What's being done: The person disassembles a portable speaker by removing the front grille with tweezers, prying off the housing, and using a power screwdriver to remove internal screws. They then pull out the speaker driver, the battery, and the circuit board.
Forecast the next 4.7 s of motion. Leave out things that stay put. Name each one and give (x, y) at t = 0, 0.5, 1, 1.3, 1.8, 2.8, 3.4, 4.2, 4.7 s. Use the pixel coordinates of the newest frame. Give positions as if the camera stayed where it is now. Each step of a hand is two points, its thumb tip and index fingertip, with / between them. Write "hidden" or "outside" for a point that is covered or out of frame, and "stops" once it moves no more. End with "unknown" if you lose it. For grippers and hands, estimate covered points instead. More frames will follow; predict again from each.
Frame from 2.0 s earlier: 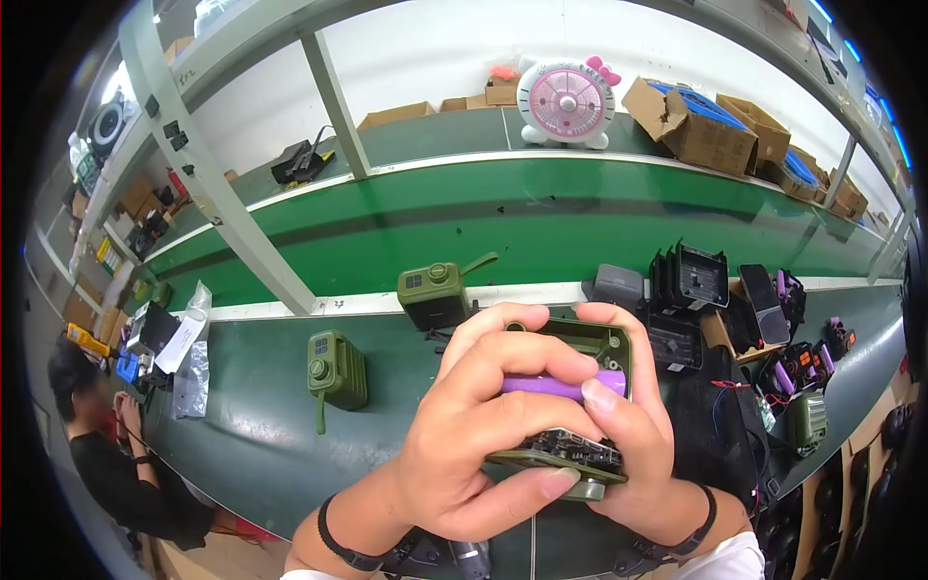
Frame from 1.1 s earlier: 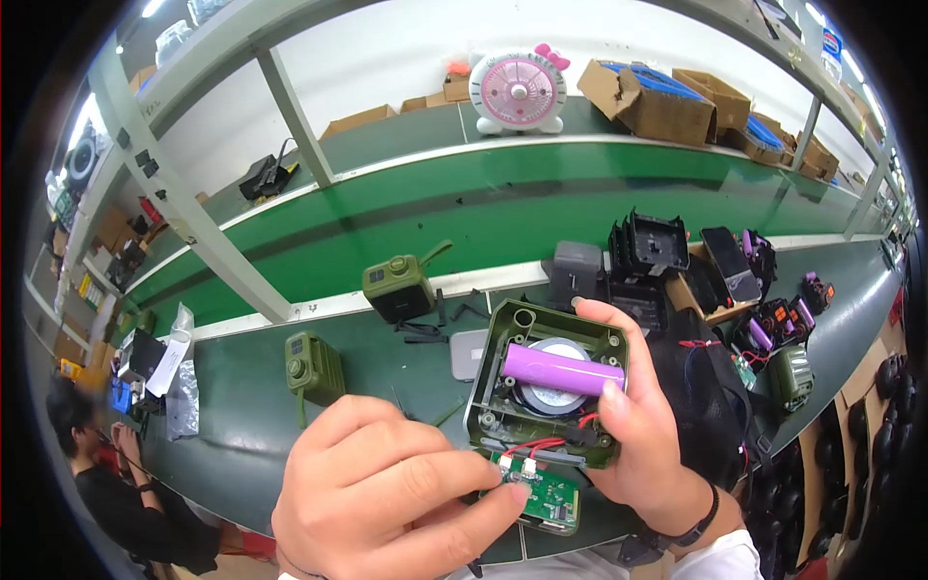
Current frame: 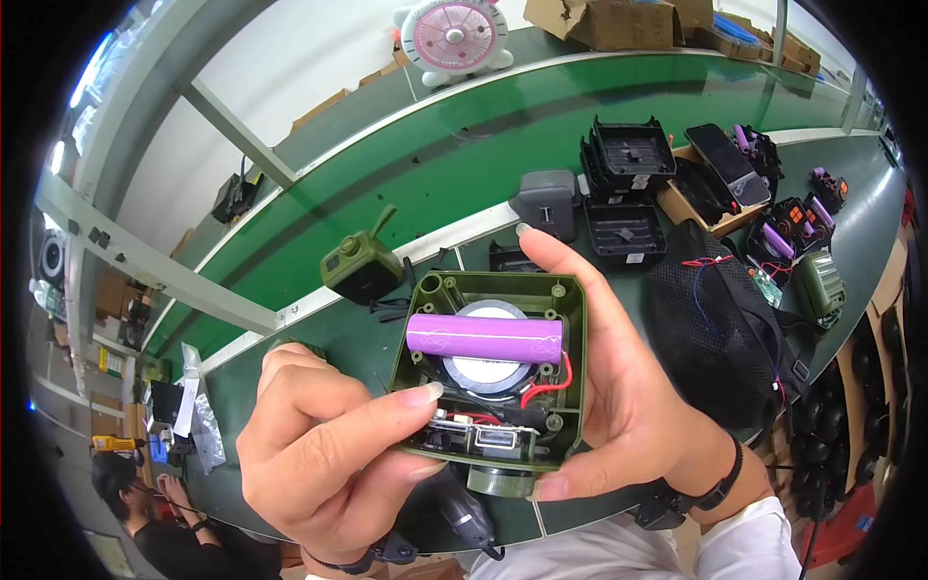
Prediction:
open green speaker housing with purple battery and circuit board: (490, 374) (488, 379) (486, 381) (484, 383) (478, 373) (477, 377) (479, 368) (467, 409) (477, 430)
left hand: (459, 465)/(417, 392) (461, 482)/(428, 410) (457, 482)/(433, 412) (454, 478)/(433, 416) (453, 438)/(424, 357) (451, 456)/(412, 363) (459, 416)/(448, 400) (446, 479)/(445, 403) (438, 472)/(444, 419)
right hand: (543, 523)/(527, 234) (542, 525)/(525, 235) (540, 523)/(527, 229) (535, 529)/(524, 232) (525, 448)/(501, 266) (529, 419)/(485, 294) (533, 494)/(506, 251) (479, 496)/(498, 312) (472, 500)/(489, 353)

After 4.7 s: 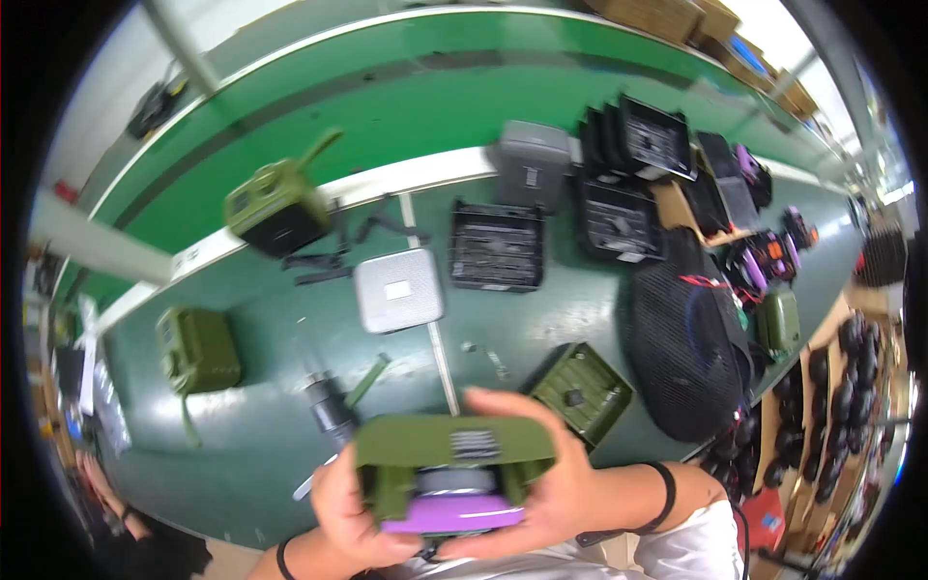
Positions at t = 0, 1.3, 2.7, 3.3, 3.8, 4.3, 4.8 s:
open green speaker housing with purple battery and circuit board: (452, 473) (675, 445) (602, 401) (602, 399) (600, 408) (598, 412) (567, 435)
green speaker back cover: (581, 394) (562, 385) (286, 309) (282, 304) stops
metal tweezers: (309, 483) (309, 483) (309, 483) (309, 483) (309, 483) (317, 465) (233, 485)
left hand: (413, 535)/(394, 440) (521, 439)/(554, 406) (294, 376)/(261, 355) (280, 382)/(249, 341) (308, 464)/(287, 445) (300, 485)/(293, 478) (252, 508)/(252, 485)
right hand: (447, 547)/(479, 381) (669, 493)/(676, 418) (607, 439)/(644, 349) (605, 444)/(643, 350) (598, 457)/(642, 353) (597, 464)/(642, 355) (576, 482)/(609, 376)

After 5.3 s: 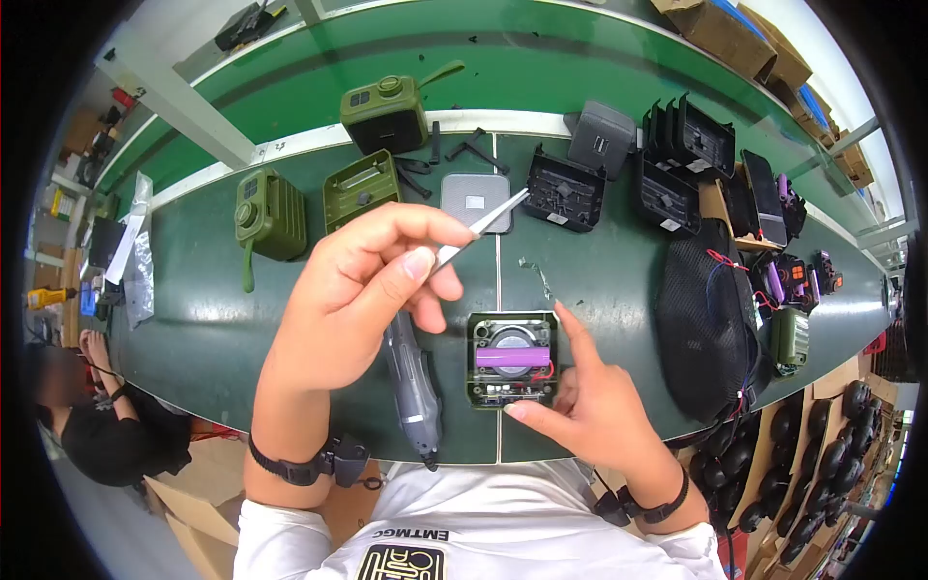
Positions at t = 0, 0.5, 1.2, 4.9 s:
metal tweezers: (476, 231) (396, 261) (389, 293) (527, 407)
left hand: (425, 251)/(444, 211) (406, 265)/(405, 224) (461, 304)/(450, 291) (548, 415)/(537, 394)
right hand: (515, 412)/(567, 312) (589, 310)/(594, 273) (571, 281)/(580, 271) unknown

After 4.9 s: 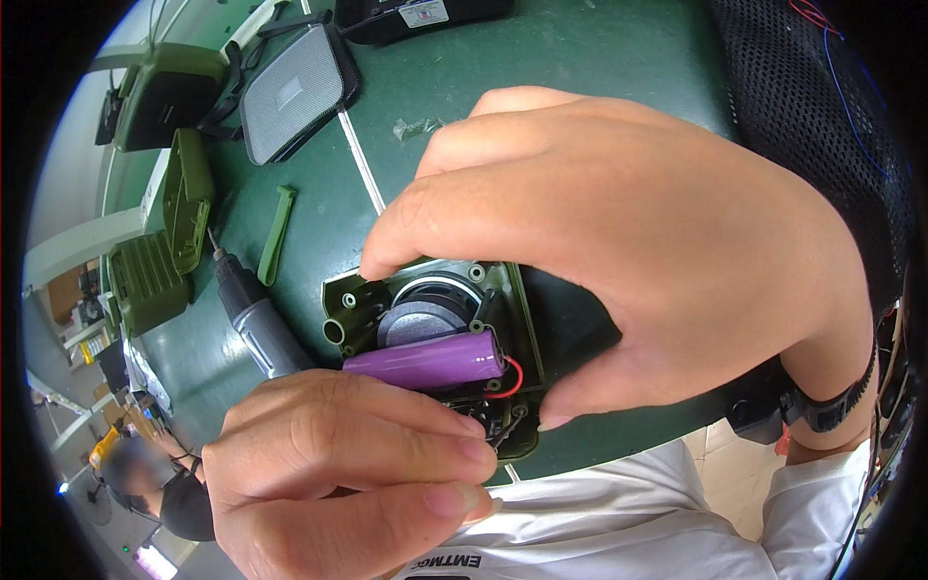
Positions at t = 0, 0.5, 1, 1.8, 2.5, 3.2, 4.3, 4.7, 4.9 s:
open green speaker housing with purple battery and circuit board: hidden hidden (430, 356) (431, 354) (302, 321) (390, 382) (394, 364) (393, 347) (393, 350)
metal tweezers: (497, 442) (501, 440) (496, 472) (266, 556) (301, 549) (591, 399) (547, 403) (546, 406) (550, 414)
left hand: (521, 489)/(433, 506) (525, 474)/(436, 505) (531, 482)/(467, 504) (502, 495)/(404, 488) (492, 524)/(341, 507) (442, 401)/(363, 296) (440, 384)/(408, 330) (453, 370)/(420, 316) (458, 369)/(422, 316)

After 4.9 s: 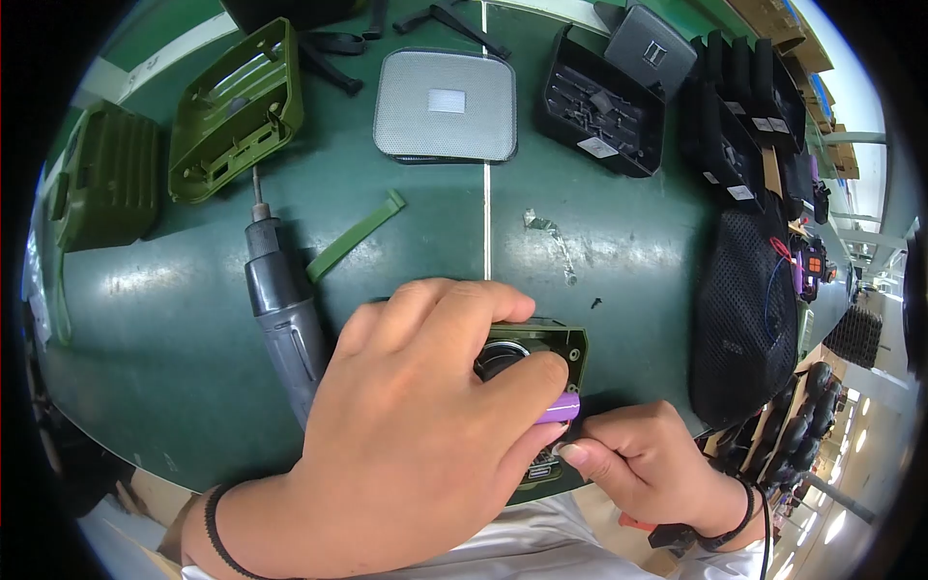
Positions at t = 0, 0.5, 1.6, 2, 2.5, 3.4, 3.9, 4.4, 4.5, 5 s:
open green speaker housing with purple battery and circuit board: (534, 399) (534, 394) (531, 395) (528, 394) (527, 393) (525, 370) (525, 375) (528, 400) (525, 398) (189, 446)
metal tweezers: (560, 449) (599, 424) (763, 418) (719, 449) (707, 469) (632, 445) (647, 491) (668, 276) (665, 270) (702, 248)
left hand: (543, 415)/(555, 378) (530, 421)/(542, 371) (524, 413)/(538, 360) (526, 413)/(538, 360) (520, 416)/(532, 362) (528, 418)/(545, 361) (534, 414)/(554, 362) (513, 461)/(573, 346) (492, 443)/(569, 339) (315, 563)/(52, 306)
right hand: (558, 456)/(607, 467) (598, 418)/(595, 455) (691, 429)/(693, 431) (658, 436)/(670, 382) (639, 453)/(659, 429) (564, 467)/(611, 443) (565, 458)/(588, 449) (651, 320)/(682, 279) (642, 318)/(672, 282) (571, 415)/(655, 303)

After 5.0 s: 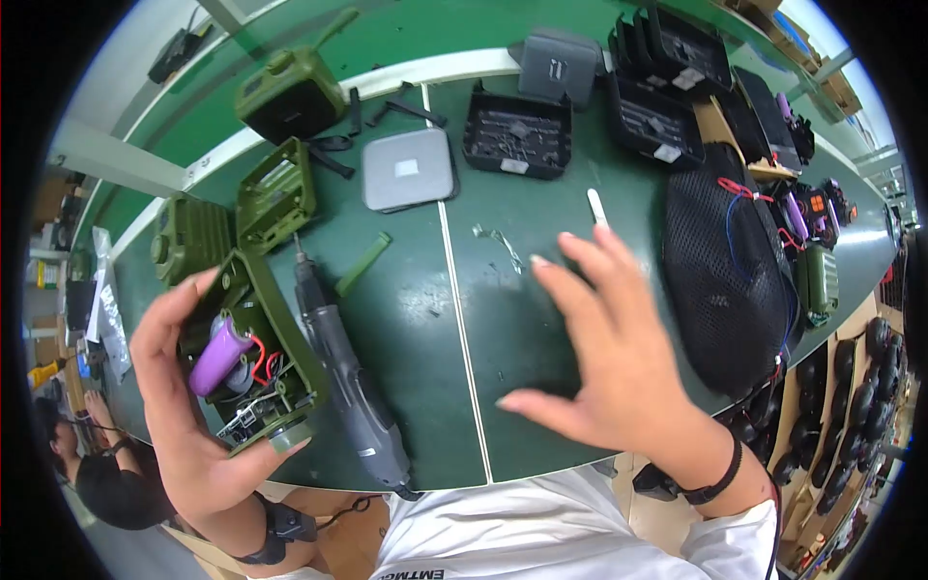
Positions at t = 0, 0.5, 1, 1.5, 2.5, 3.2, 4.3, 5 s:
open green speaker housing with purple battery and circuit board: (249, 360) (275, 366) (439, 315) (473, 255) (455, 236) stops
assembled green portable speaker with strap: (191, 236) (191, 236) (191, 236) (191, 236) (183, 239) (564, 357) (532, 374) (539, 378)
left hand: (306, 447)/(187, 282) (295, 439)/(198, 308) (427, 386)/(419, 203) (467, 323)/(478, 171) (175, 246)/(135, 239) (550, 495)/(527, 323) (532, 479)/(539, 353) (538, 490)/(471, 326)
right hand: (530, 377)/(555, 264) (429, 323)/(417, 295) (545, 224)/(553, 206) (546, 210)/(564, 194) (562, 200)/(598, 210) (511, 468)/(583, 231) (517, 488)/(514, 259) (532, 505)/(500, 259)

